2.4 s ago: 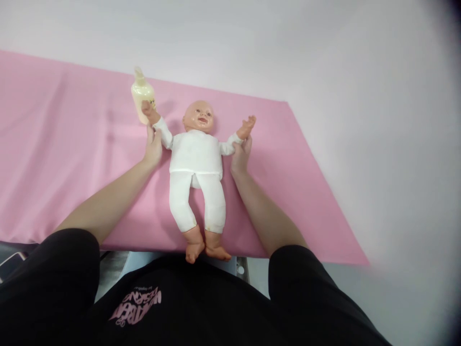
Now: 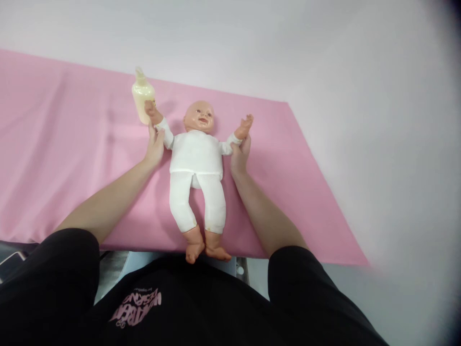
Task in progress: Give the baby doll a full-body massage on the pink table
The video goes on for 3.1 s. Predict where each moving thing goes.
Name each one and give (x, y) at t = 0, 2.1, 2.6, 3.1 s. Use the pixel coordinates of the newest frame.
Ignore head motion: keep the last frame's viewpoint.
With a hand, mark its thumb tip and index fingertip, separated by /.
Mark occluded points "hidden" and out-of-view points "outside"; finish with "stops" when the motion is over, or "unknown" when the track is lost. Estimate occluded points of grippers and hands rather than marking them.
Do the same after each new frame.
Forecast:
left hand: (162, 128)/(165, 118) (146, 126)/(150, 118) stops
right hand: (232, 140)/(240, 127) (249, 145)/(258, 136) stops

